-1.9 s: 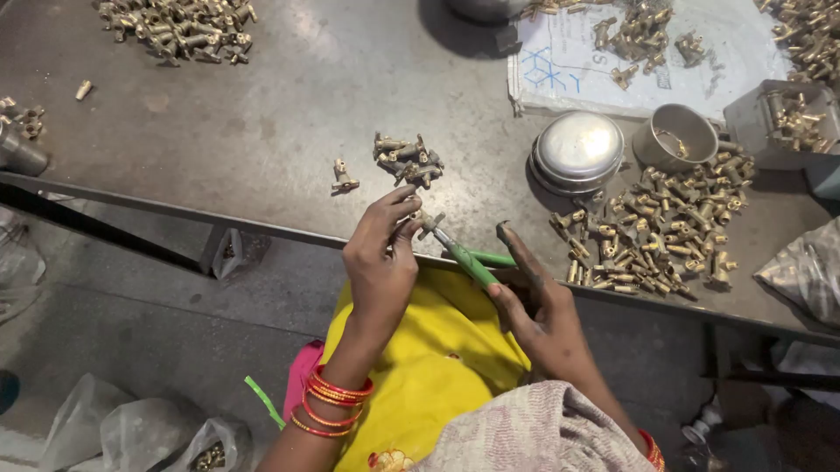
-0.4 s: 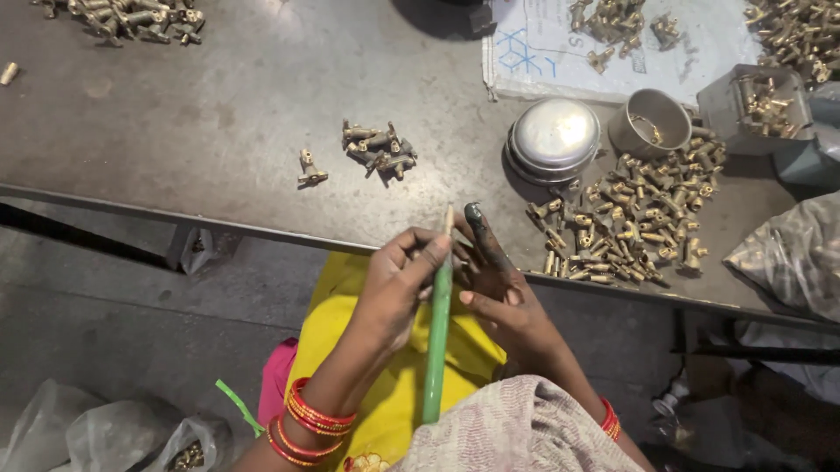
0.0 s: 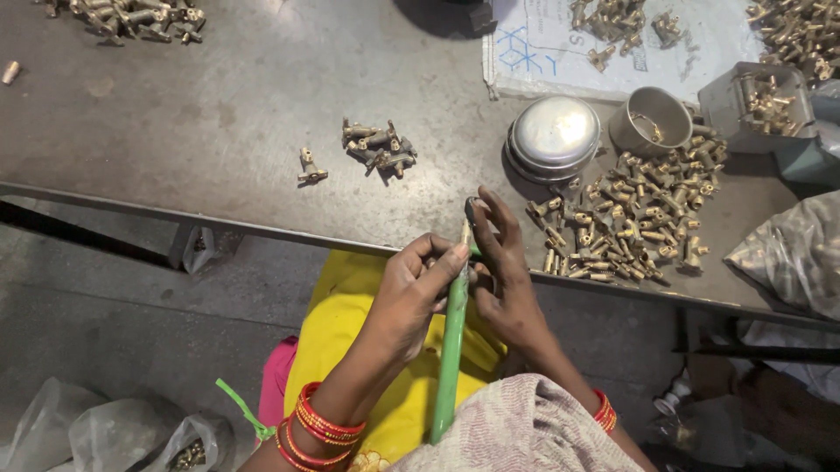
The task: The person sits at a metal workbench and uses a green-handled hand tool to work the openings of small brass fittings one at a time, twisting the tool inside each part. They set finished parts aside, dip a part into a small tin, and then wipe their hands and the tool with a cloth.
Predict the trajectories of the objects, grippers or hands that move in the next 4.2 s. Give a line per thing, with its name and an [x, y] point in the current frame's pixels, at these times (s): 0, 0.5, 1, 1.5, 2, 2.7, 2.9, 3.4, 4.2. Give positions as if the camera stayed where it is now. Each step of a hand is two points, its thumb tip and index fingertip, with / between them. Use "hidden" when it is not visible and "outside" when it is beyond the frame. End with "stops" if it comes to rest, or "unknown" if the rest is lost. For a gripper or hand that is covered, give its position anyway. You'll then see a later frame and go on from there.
green-handled hand tool: [453, 338] [445, 345] [441, 350] [441, 282] [436, 285] [459, 277] [470, 256] [463, 281] [474, 273]
small brass fitting: hidden hidden hidden hidden [360, 213] [403, 202] [410, 193] [373, 181] [376, 199]
left hand: [461, 251]/[463, 257] [459, 249]/[463, 261] [463, 253]/[473, 260] [427, 211]/[431, 217] [326, 164]/[348, 161] [385, 190]/[397, 166] [411, 193]/[408, 153] [378, 189]/[364, 140] [374, 198]/[369, 164]
right hand: [484, 279]/[473, 205] [435, 255]/[474, 186] [442, 243]/[435, 192] [466, 299]/[467, 245] [463, 307]/[479, 238] [484, 294]/[479, 238] [484, 281]/[500, 223] [491, 292]/[481, 323] [484, 300]/[511, 229]

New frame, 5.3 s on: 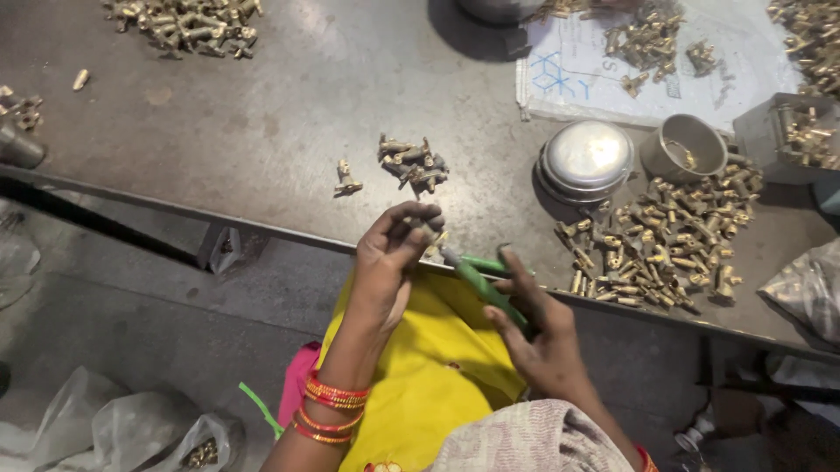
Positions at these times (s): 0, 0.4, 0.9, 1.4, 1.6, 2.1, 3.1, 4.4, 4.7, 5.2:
green-handled hand tool: [488, 291] [577, 219] [526, 254] [484, 272] [487, 271] [493, 271] [486, 284] [489, 361] [486, 366] [485, 348]
small brass fitting: [345, 180] [345, 180] [365, 183] [434, 213] [426, 210] [431, 223] hidden hidden hidden hidden
left hand: [424, 230]/[421, 208] [380, 207]/[374, 178] [370, 181]/[366, 169] [417, 207]/[430, 194] [424, 214]/[427, 198] [430, 220]/[431, 196] [465, 241]/[471, 226] [510, 276]/[517, 281] [513, 277]/[525, 280] [503, 263]/[510, 266]
right hand: [489, 312]/[509, 250] [592, 243]/[631, 187] [537, 285]/[564, 233] [498, 299]/[520, 241] [499, 297]/[522, 235] [499, 295]/[503, 244] [508, 306]/[522, 244] [475, 292]/[547, 213] [494, 273]/[527, 204] [514, 273]/[557, 190]

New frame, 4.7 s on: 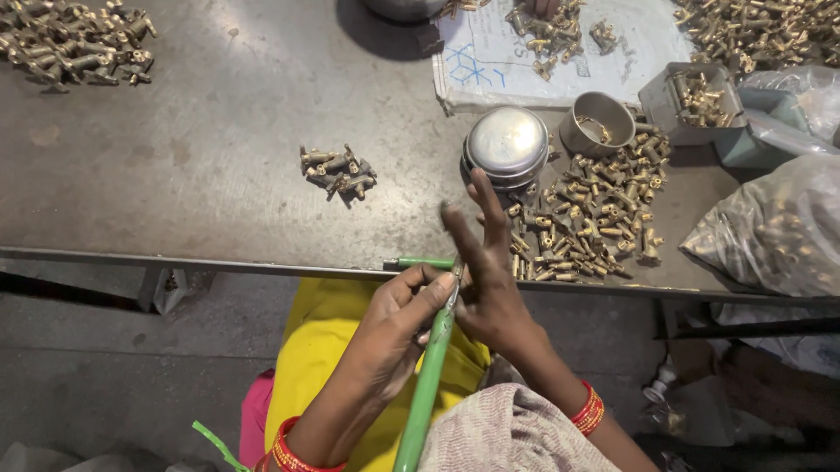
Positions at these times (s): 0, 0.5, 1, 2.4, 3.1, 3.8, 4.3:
green-handled hand tool: [429, 374] [426, 356] [408, 281] [415, 288] [416, 291] [424, 295] [424, 300]
small brass fitting: hidden hidden [356, 245] [354, 238] [356, 236] [327, 214] [357, 279]
left hand: [445, 281]/[459, 281] [434, 268]/[443, 269] [387, 221]/[379, 222] [351, 214]/[359, 198] [355, 226]/[361, 197] [320, 210]/[312, 185] [345, 248]/[362, 235]
right hand: [429, 278]/[444, 209] [451, 276]/[480, 190] [432, 320]/[450, 247] [445, 319]/[460, 252] [442, 319]/[451, 256] [461, 309]/[445, 329] [440, 330]/[471, 249]

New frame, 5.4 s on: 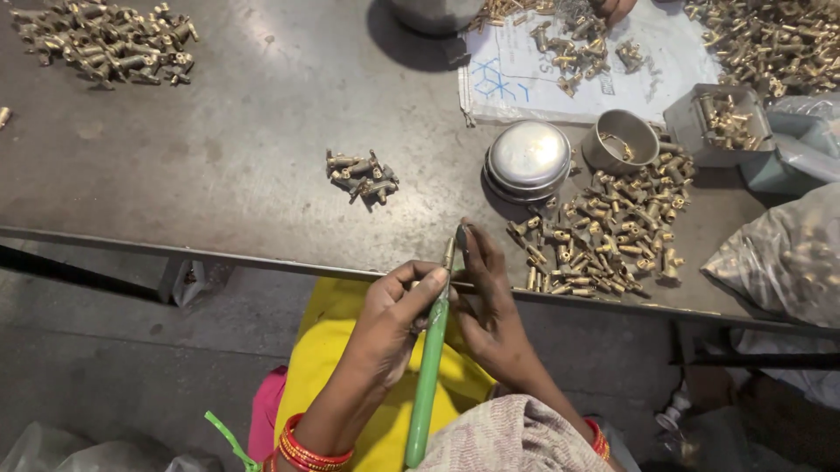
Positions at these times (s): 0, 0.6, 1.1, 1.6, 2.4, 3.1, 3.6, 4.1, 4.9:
green-handled hand tool: [430, 361] [438, 369] [434, 371] [428, 372] [430, 294] [430, 293] [438, 289] [444, 291] [453, 286]
small brass fitting: hidden hidden hidden hidden [351, 230] [355, 238] [377, 226] [383, 232] [361, 222]
left hand: [438, 275]/[447, 278] [447, 278]/[456, 278] [447, 277]/[460, 281] [451, 283]/[458, 283] [319, 192]/[346, 190] [332, 205]/[351, 199] [360, 209]/[361, 194] [381, 227]/[386, 199] [354, 216]/[354, 189]
right hand: [465, 315]/[464, 231] [460, 281]/[463, 215] [448, 279]/[464, 206] [439, 269]/[429, 208] [453, 321]/[467, 252] [448, 317]/[472, 242] [458, 310]/[476, 246] [463, 304]/[467, 248] [471, 308]/[489, 244]

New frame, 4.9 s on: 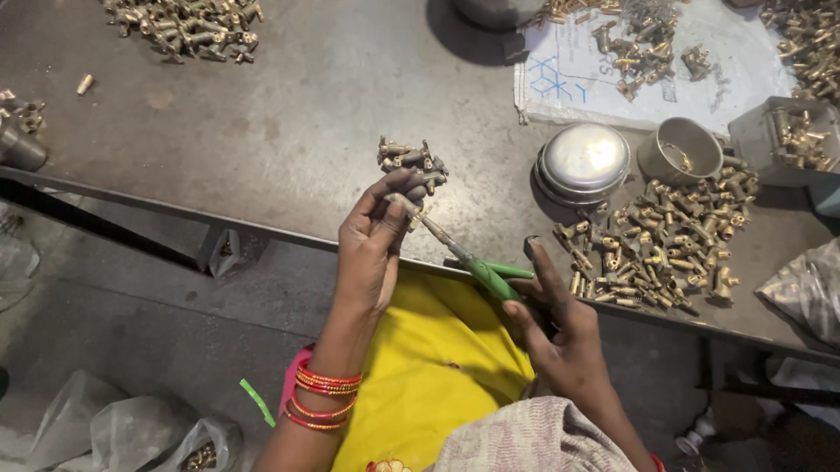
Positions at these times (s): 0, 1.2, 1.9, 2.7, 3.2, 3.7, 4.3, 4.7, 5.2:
green-handled hand tool: [495, 282] [550, 248] [470, 262] [474, 276] [482, 280] [468, 287] [468, 341] [469, 347] [462, 350]
small brass fitting: hidden [394, 150] [407, 201] [414, 227] [364, 228] [401, 247] [450, 271] [453, 276] hidden
left hand: [401, 202]/[403, 175] [389, 145]/[381, 122] [392, 191]/[407, 184] [415, 223]/[415, 192] [373, 227]/[375, 193] [450, 247]/[455, 230] [483, 260]/[485, 257] [487, 268]/[493, 264] [481, 262]/[489, 260]
right hand: [511, 306]/[538, 242] [567, 270]/[603, 222] [487, 289]/[508, 233] [489, 303]/[492, 241] [492, 306]/[515, 244] [484, 307]/[495, 242] [501, 289]/[496, 218] [489, 260]/[513, 175] [492, 271]/[524, 177]

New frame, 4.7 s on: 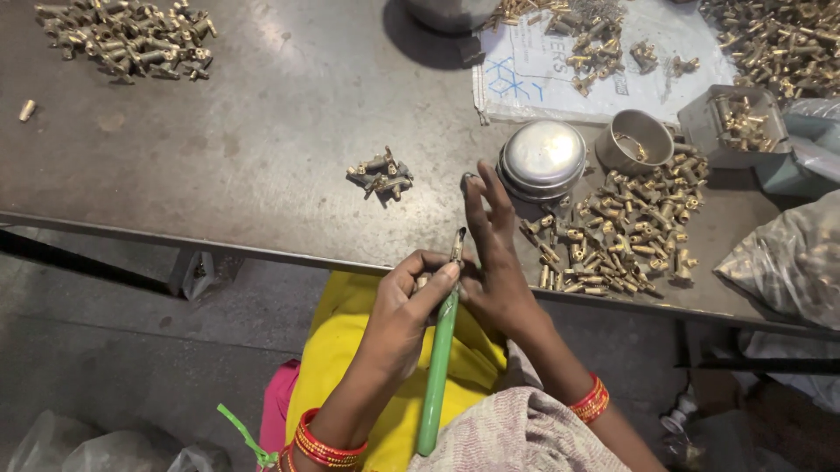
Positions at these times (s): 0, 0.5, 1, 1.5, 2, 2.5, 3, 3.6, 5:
green-handled hand tool: [441, 351] [434, 355] [427, 357] [419, 366] [436, 278] [425, 294] [432, 287] [446, 296] [552, 230]
small brass fitting: [421, 282] hidden hidden hidden [385, 256] [350, 232] [378, 233] [384, 230] hidden
left hand: [453, 271]/[460, 267] [446, 266]/[455, 264] [447, 269]/[456, 266] [450, 278]/[459, 275] [421, 237]/[409, 239] [316, 195]/[345, 188] [365, 219]/[369, 199] [380, 228]/[382, 197] [360, 172]/[350, 153]
right hand: [457, 263]/[469, 180] [461, 274]/[481, 181] [441, 269]/[476, 188] [461, 235]/[434, 185] [448, 311]/[478, 234] [445, 318]/[474, 236] [456, 310]/[478, 238] [469, 300]/[459, 259] [562, 237]/[593, 188]

